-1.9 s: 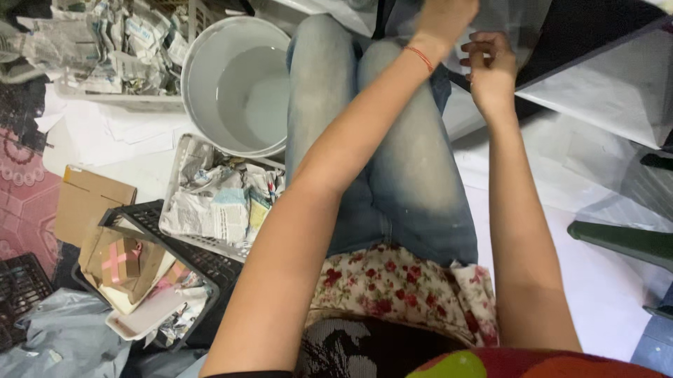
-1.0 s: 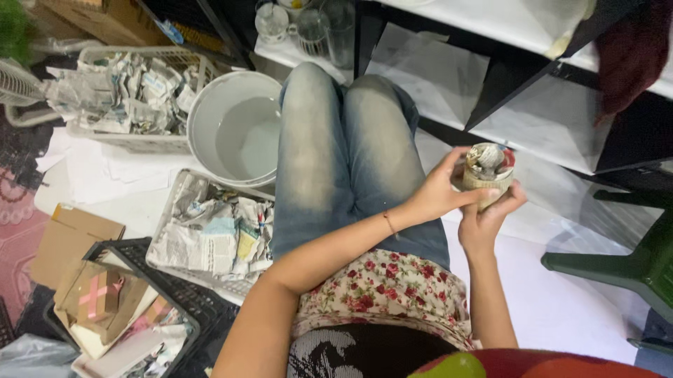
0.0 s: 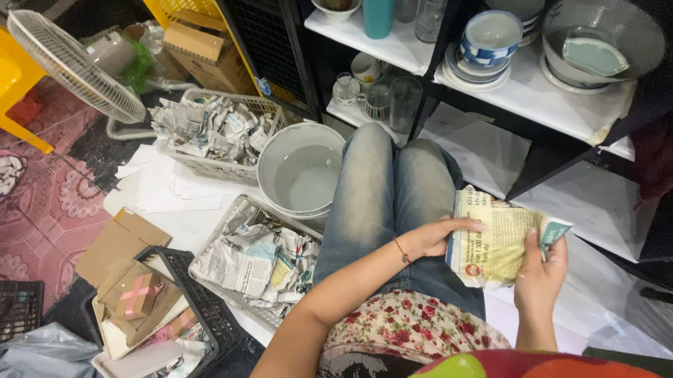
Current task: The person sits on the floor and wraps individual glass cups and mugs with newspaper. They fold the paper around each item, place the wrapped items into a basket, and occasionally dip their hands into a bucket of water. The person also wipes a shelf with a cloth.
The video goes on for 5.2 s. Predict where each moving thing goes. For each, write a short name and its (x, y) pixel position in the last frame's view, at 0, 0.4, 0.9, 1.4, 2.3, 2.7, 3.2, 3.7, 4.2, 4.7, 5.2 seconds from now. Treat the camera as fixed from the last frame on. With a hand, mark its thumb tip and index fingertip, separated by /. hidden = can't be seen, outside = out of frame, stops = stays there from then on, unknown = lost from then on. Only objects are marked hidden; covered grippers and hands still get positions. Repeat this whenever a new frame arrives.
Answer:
clear drinking glass: hidden hidden (454, 203) (392, 111) (382, 28) (389, 10) outside outside outside outside outside
yellowish printed newspaper sheet: (503, 239) (512, 230) (494, 210) (420, 196) (368, 114) (371, 107) (374, 100) (376, 96) (358, 90) (368, 45) (378, 19)
left hand: (477, 227)/(490, 222) (463, 215)/(479, 212) (455, 230)/(455, 182) (404, 134)/(391, 96) (396, 42)/outside (395, 26)/outside (390, 26)/(376, 6) (394, 28)/(379, 10) (384, 14)/outside outside outside
right hand: (531, 232)/(531, 223) (558, 229)/(562, 221) (488, 213)/(499, 202) (425, 206)/(425, 172) (362, 112)/(371, 68) (364, 87)/(365, 69) (371, 80)/(388, 38) (372, 60)/(398, 36) (356, 65)/(388, 10) (362, 27)/outside outside

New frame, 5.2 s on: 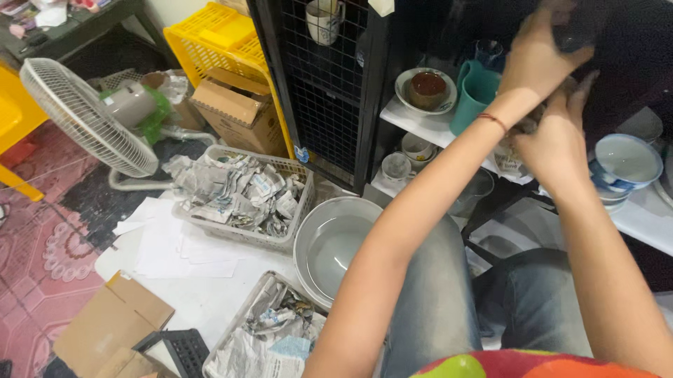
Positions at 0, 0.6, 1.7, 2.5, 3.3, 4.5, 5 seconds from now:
clear drinking glass: (573, 29) (577, 51) (518, 101) (518, 101) hidden hidden hidden
yellowish printed newspaper sheet: (512, 153) (520, 157) (522, 245) outside outside outside outside
left hand: (589, 47)/(562, 8) (593, 67)/(577, 39) (503, 241)/(497, 227) outside/(489, 332) outside outside outside
right hand: (509, 130)/(551, 74) (502, 146)/(560, 103) (532, 248)/(566, 205) outside/(597, 347) outside outside outside

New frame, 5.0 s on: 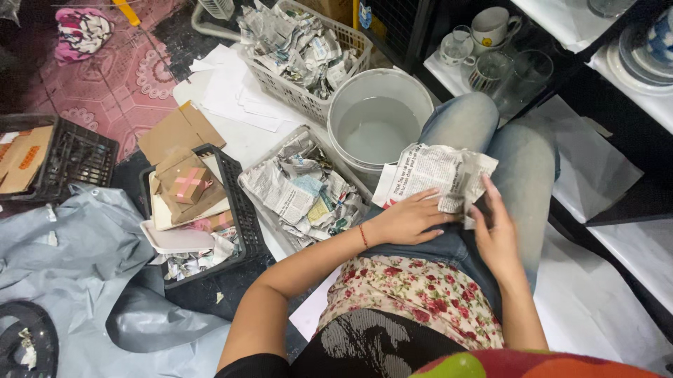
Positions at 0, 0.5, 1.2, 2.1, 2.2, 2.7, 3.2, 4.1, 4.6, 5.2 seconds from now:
yellowish printed newspaper sheet: (440, 181) (432, 177) (436, 185) (439, 193) (440, 192) (376, 173) (326, 172) (300, 171) (305, 178) (304, 199)
left hand: (441, 235)/(458, 217) (426, 201)/(433, 178) (419, 195)/(406, 155) (439, 215)/(457, 173) (427, 198)/(450, 168) (371, 162)/(385, 151) (323, 177)/(323, 142) (294, 154)/(300, 164) (296, 168)/(304, 175) (305, 203)/(307, 198)
right hand: (470, 210)/(485, 176) (434, 215)/(447, 178) (455, 192)/(457, 181) (467, 194)/(460, 196) (473, 193)/(465, 191) (401, 191)/(388, 191) (353, 176)/(363, 164) (316, 148)/(324, 156) (313, 154)/(324, 164) (327, 184)/(331, 181)

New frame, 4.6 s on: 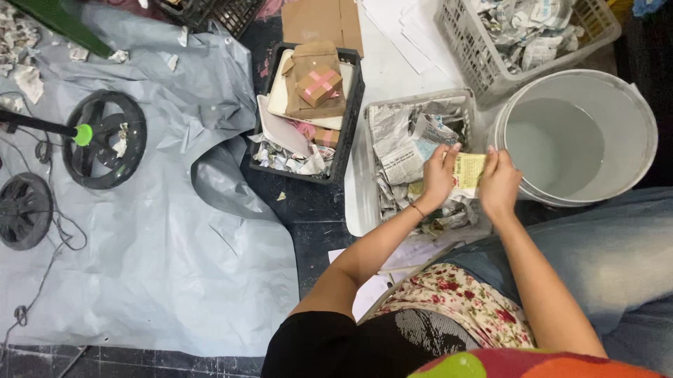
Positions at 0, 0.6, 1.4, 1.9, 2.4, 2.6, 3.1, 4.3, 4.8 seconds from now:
yellowish printed newspaper sheet: (469, 173) (424, 173) (413, 184) (415, 195) (422, 217) (427, 230) stops
left hand: (457, 149)/(456, 160) (420, 176)/(425, 172) (412, 190)/(410, 186) (415, 216)/(421, 196) (494, 179)/(518, 167) (566, 219)/(617, 203) outside outside outside
right hand: (491, 150)/(492, 165) (466, 178)/(470, 176) (462, 192)/(468, 187) (466, 191)/(470, 185) (504, 182)/(511, 167) (596, 217)/(601, 194) outside outside outside

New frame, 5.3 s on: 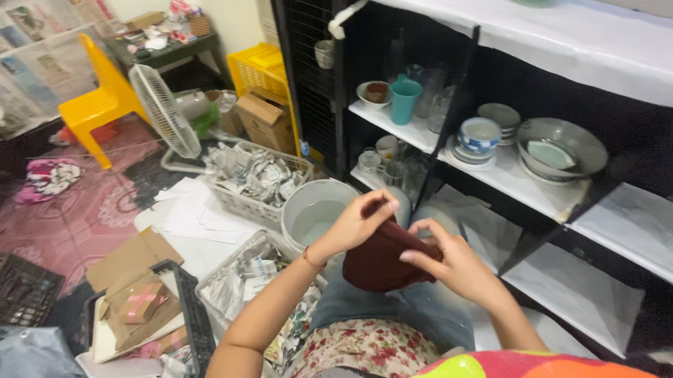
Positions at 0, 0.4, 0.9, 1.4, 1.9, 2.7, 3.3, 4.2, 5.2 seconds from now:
maroon cloth: (387, 255) (372, 233) (343, 215) (328, 174) (325, 229) (310, 251) (311, 218) (343, 236) (487, 194)
left hand: (395, 204)/(396, 213) (350, 194)/(335, 186) (291, 186)/(302, 189) (355, 219)/(347, 181) (331, 221)/(339, 202) (311, 243)/(317, 254) (252, 215)/(258, 230) (324, 222)/(335, 220) (470, 164)/(480, 147)
right hand: (410, 252)/(412, 240) (426, 225)/(416, 213) (424, 204)/(412, 190) (353, 184)/(346, 162) (345, 179)/(333, 160) (311, 215)/(311, 207) (364, 170)/(373, 195) (364, 201)/(352, 200) (544, 169)/(541, 172)

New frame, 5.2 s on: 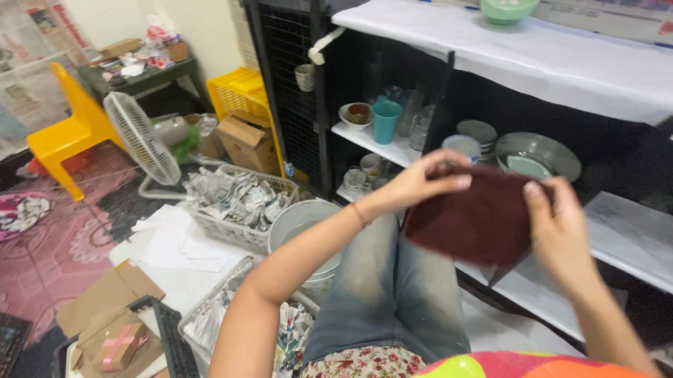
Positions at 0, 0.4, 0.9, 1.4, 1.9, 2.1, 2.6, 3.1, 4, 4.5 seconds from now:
maroon cloth: (478, 215) (609, 76) (595, 84) (533, 75) hidden hidden hidden hidden hidden hidden
left hand: (460, 185)/(467, 168) (586, 32)/(567, 2) (587, 80)/(595, 68) (467, 175)/(468, 128) (296, 265)/(291, 236) (270, 291)/(270, 267) (249, 342)/(237, 327) (281, 265)/(273, 245) (353, 221)/(350, 202) (358, 223)/(361, 209)
right hand: (530, 189)/(528, 192) outside (590, 91)/(613, 81) (482, 147)/(482, 110) (298, 247)/(301, 229) (285, 264)/(284, 258) (260, 294)/(264, 287) (279, 262)/(276, 265) (355, 212)/(362, 197) (366, 221)/(365, 215)

